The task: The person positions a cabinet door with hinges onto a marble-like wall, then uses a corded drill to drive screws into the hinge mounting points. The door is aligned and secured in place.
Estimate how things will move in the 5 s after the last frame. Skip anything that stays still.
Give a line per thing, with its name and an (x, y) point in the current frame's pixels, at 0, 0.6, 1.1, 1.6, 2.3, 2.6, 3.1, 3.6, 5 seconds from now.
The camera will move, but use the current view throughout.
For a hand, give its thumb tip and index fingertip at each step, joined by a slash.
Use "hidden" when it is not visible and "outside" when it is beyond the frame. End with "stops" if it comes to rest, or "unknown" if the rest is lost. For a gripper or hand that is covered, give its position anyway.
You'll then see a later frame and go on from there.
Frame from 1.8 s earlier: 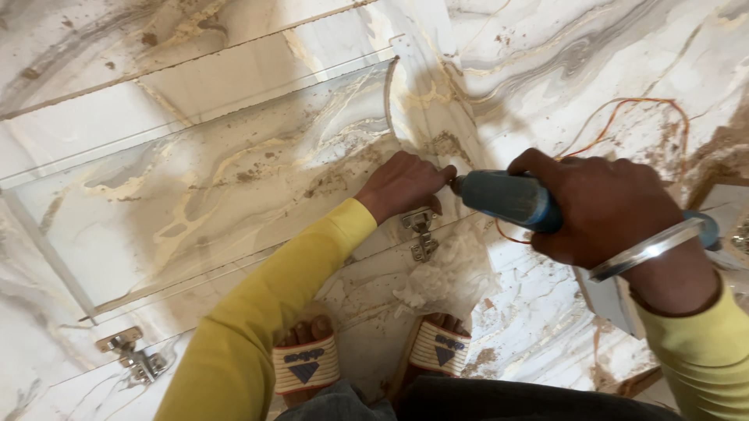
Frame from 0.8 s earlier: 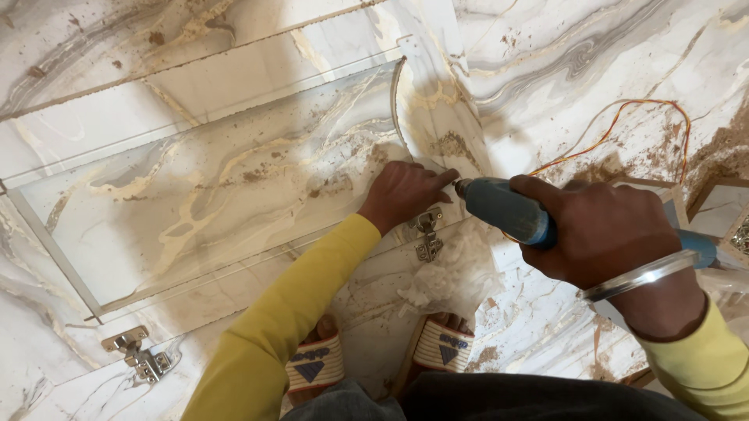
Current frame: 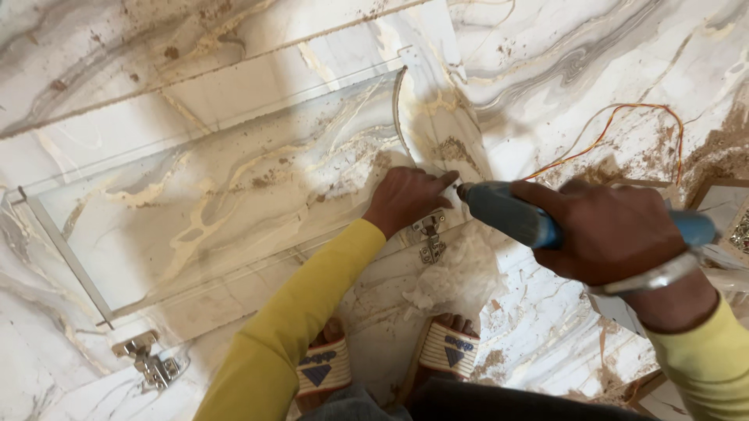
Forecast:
blue corded drill: (521, 215) (547, 299) (500, 303) (512, 309) (517, 294) (525, 289) (518, 288) (511, 293) (527, 233)
handful of small dark screws: hidden (377, 219) (383, 258) (391, 253) (400, 237) (402, 223) (408, 229) (416, 229) hidden
left hand: (451, 210)/(454, 175) (376, 195)/(386, 200) (381, 232)/(398, 236) (385, 222)/(399, 236) (402, 210)/(420, 211) (409, 195)/(417, 201) (412, 199)/(425, 207) (416, 199)/(430, 208) (450, 221)/(464, 213)
right hand: (539, 246)/(521, 190) (549, 341)/(567, 281) (509, 340)/(519, 282) (517, 352)/(532, 291) (518, 338)/(541, 282) (523, 331)/(549, 275) (516, 331)/(540, 278) (512, 332)/(542, 281) (541, 275)/(538, 206)

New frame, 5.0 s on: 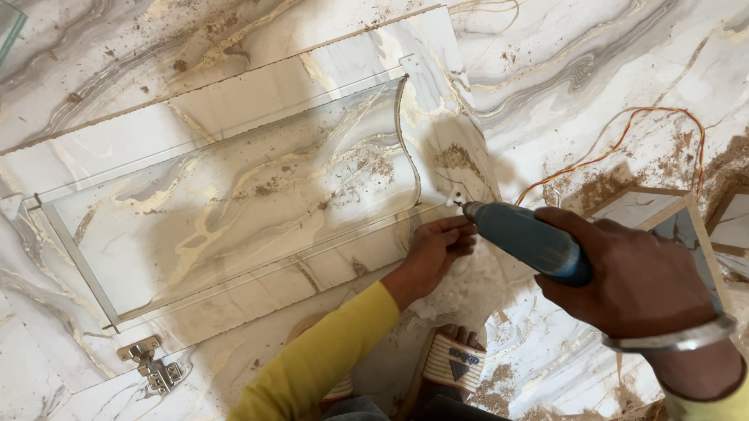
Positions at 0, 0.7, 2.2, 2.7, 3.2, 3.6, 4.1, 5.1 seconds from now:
blue corded drill: (532, 242) (518, 243) (396, 299) (421, 347) (377, 363) (319, 333) (339, 278) outside
handful of small dark screws: hidden hidden hidden (320, 290) (288, 311) hidden hidden hidden
single black screw: hidden hidden hidden (350, 255) (321, 263) (212, 262) (221, 219) (21, 179)
left hand: (455, 230)/(470, 222) (402, 188)/(413, 175) (279, 265)/(291, 256) (311, 261)/(330, 264) (273, 280)/(296, 278) (170, 327)/(190, 335) (25, 207)/(1, 200) (54, 187)/(25, 182)
right hand: (547, 285)/(544, 213) (530, 285)/(513, 214) (418, 334)/(405, 267) (433, 385)/(437, 315) (391, 405)/(388, 331) (339, 377)/(323, 301) (351, 310)/(340, 241) (19, 186)/outside

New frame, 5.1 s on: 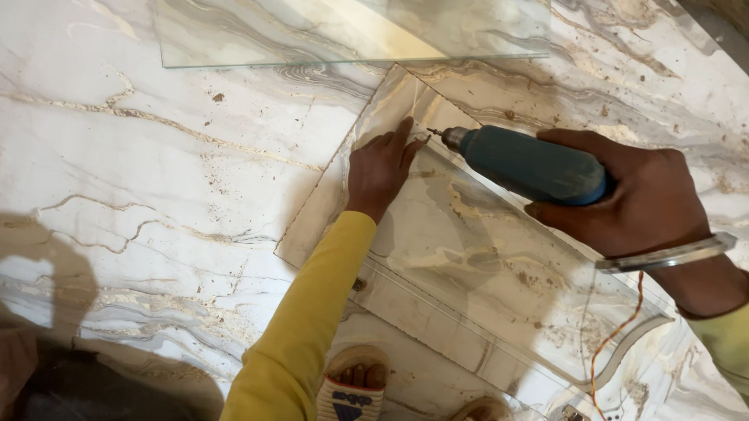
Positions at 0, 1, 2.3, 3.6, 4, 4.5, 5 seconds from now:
blue corded drill: (530, 165) (494, 137) (462, 111) (548, 231) (510, 171) (467, 130) (457, 122)
single black screw: (431, 131) (421, 126) hidden (419, 121) (419, 121) hidden hidden
left hand: (420, 142)/(408, 119) (422, 144)/(410, 121) (424, 146)/(411, 121) (408, 155)/(424, 148) (382, 166)/(392, 152) (369, 169)/(383, 166) (374, 162)/(385, 152)
right hand: (536, 211)/(547, 135) (508, 176)/(505, 104) (465, 144)/(466, 90) (551, 284)/(567, 200) (511, 217)/(531, 142) (468, 167)/(477, 96) (460, 162)/(473, 92)

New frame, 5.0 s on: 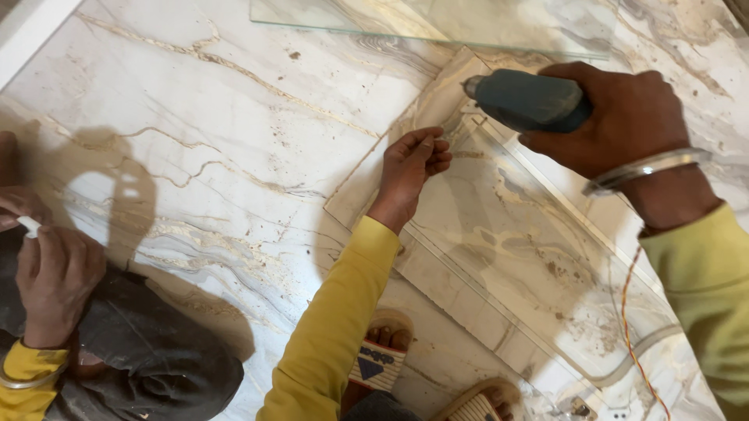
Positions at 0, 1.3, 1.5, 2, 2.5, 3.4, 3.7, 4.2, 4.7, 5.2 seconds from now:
blue corded drill: (529, 101) (576, 111) (578, 112) (585, 109) (564, 105) (516, 69) (518, 74) (512, 78) (507, 101) (506, 109)
left hand: (429, 138)/(440, 131) (460, 77)/(467, 82) (461, 76)/(468, 83) (472, 83)/(476, 94) (467, 105)/(481, 101) (504, 23)/(505, 48) (515, 46)/(516, 62) (509, 40)/(501, 69) (507, 56)/(494, 76) (511, 58)/(504, 82)
right hand: (526, 139)/(549, 74) (571, 147)/(597, 84) (573, 150)/(596, 89) (577, 139)/(599, 80) (553, 135)/(580, 71) (509, 89)/(545, 51) (512, 113)/(535, 69) (507, 108)/(540, 68) (517, 121)/(528, 89) (519, 134)/(529, 105)

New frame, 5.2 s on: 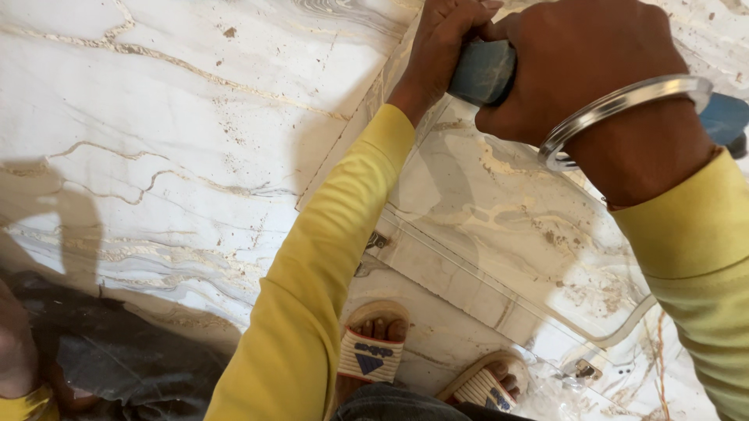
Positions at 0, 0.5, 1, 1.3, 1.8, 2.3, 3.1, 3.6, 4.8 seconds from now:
blue corded drill: (486, 72) (560, 120) (581, 252) (580, 266) (550, 276) (537, 283) (442, 250) (400, 237) (393, 241)
left hand: (489, 1)/(483, 33) (381, 43)/(399, 40) (415, 166)/(424, 157) (424, 178)/(435, 181) (408, 194)/(426, 196) (391, 191)/(407, 203) (355, 179)/(361, 184) (349, 200)/(363, 181) (351, 213)/(365, 183)
right hand: (503, 102)/(514, 64) (557, 165)/(572, 84) (593, 305)/(598, 228) (588, 322)/(594, 239) (558, 329)/(558, 248) (553, 337)/(553, 250) (442, 296)/(438, 210) (399, 275)/(395, 207) (390, 277)/(383, 211)

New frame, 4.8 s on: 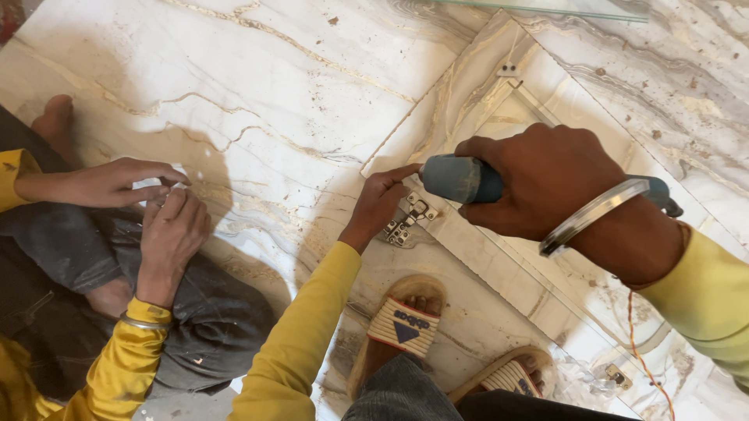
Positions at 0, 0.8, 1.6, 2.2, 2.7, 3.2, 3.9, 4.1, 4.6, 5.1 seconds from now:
blue corded drill: (468, 180) (458, 177) (456, 160) (487, 176) (484, 165) (445, 161) (444, 176) (441, 177) (443, 185) (442, 186)
left hand: (405, 191)/(421, 166) (415, 181)/(416, 164) (418, 183)/(412, 166) (412, 185)/(400, 188) (405, 187)/(406, 178) (418, 188)/(409, 180) (413, 187)/(411, 171) (414, 183)/(413, 170) stops
right hand: (463, 210)/(461, 156) (463, 202)/(461, 171) (454, 189)/(465, 153) (456, 212)/(446, 166) (456, 201)/(453, 160) (471, 194)/(465, 151) (469, 195)/(465, 168) (469, 198)/(470, 172) (456, 199)/(454, 177) (468, 200)/(463, 181)

